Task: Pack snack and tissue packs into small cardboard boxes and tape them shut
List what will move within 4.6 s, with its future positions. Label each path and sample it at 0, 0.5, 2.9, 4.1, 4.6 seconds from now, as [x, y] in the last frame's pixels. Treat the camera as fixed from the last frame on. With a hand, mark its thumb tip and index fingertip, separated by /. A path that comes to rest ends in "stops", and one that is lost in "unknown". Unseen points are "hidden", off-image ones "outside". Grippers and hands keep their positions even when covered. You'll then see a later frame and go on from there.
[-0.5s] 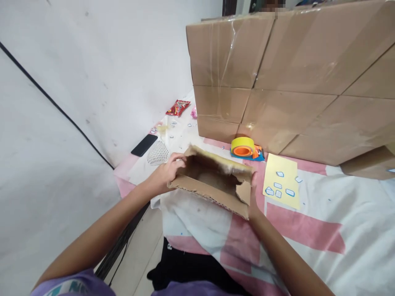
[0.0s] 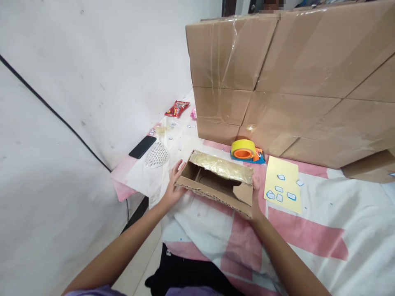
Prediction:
small cardboard box with taped flap: [217, 183] [215, 182] [237, 168] stops
red snack packet: [177, 109] [177, 109] [177, 109] [177, 109] [182, 102]
left hand: [186, 182]/[186, 165] [199, 179]/[210, 171] [174, 122]/[175, 124] [170, 129]/[169, 121] [182, 112]/[177, 106]

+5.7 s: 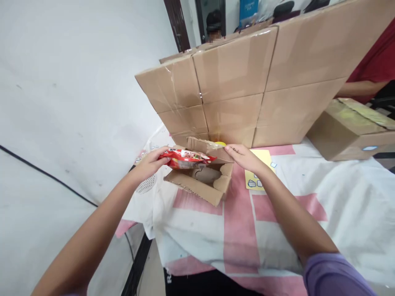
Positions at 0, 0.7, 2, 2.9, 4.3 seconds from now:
small cardboard box with taped flap: [201, 174] [204, 177] [206, 177] [183, 174] [191, 179]
red snack packet: [187, 158] [206, 176] hidden hidden hidden
tape dispenser with yellow roll: [220, 144] [220, 144] [220, 144] [221, 150] [225, 213]
left hand: [171, 158]/[176, 155] [198, 170]/[204, 172] [196, 182]/[195, 175] [179, 188]/[176, 180] [224, 220]/[211, 197]
right hand: [223, 146]/[234, 157] [225, 147]/[230, 158] [235, 152]/[228, 149] [206, 149]/[211, 154] [248, 239]/[237, 224]

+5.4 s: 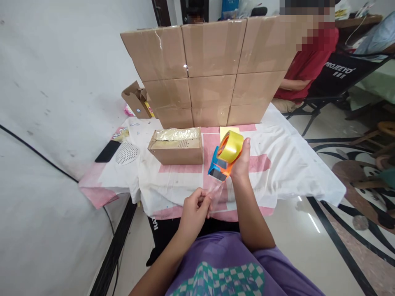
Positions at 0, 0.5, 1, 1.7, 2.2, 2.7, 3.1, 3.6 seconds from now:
tape dispenser with yellow roll: [226, 155] [218, 170] [235, 140] [209, 128] stops
strip of clear tape: [214, 188] [207, 203] [124, 190] [154, 176] [169, 156] [173, 133] [180, 140] hidden
left hand: [213, 193]/[207, 203] [207, 203]/[205, 213] [121, 187]/[119, 192] [153, 169]/[153, 175] [166, 158]/[168, 157] [170, 150]/[168, 141] [177, 153]/[177, 146] [178, 158]/[174, 149]
right hand: [244, 139]/[224, 144] [225, 146]/[218, 153] [252, 125]/[241, 132] [189, 122]/[194, 121] [173, 150]/[176, 155] [176, 128]/[180, 133] [179, 134]/[183, 126] [246, 138]/[244, 136]

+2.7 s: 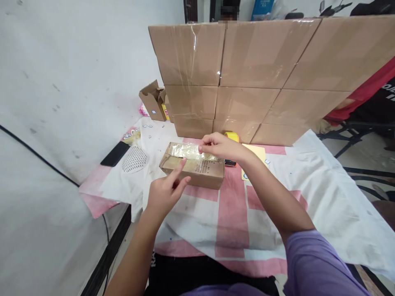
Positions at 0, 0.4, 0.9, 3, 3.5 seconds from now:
small cardboard box with taped flap: [193, 164] [193, 164] [193, 164] [187, 161] [186, 161]
small blue-edged label sticker: [267, 161] [267, 161] [268, 162] [232, 166] [225, 167]
left hand: [186, 177]/[185, 162] [193, 177]/[193, 166] [193, 181]/[188, 168] [169, 154]/[166, 151] [164, 159]/[166, 154]
right hand: [197, 149]/[201, 155] [198, 151]/[204, 142] [274, 163]/[271, 160] [232, 166]/[231, 167] [228, 169]/[226, 168]

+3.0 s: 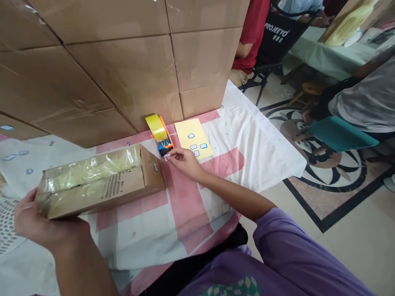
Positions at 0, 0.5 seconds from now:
small blue-edged label sticker: [167, 155] [159, 159]
left hand: [43, 196]/[43, 191] [33, 211]/[41, 197]
right hand: [165, 157]/[167, 157] [161, 163]/[159, 163]

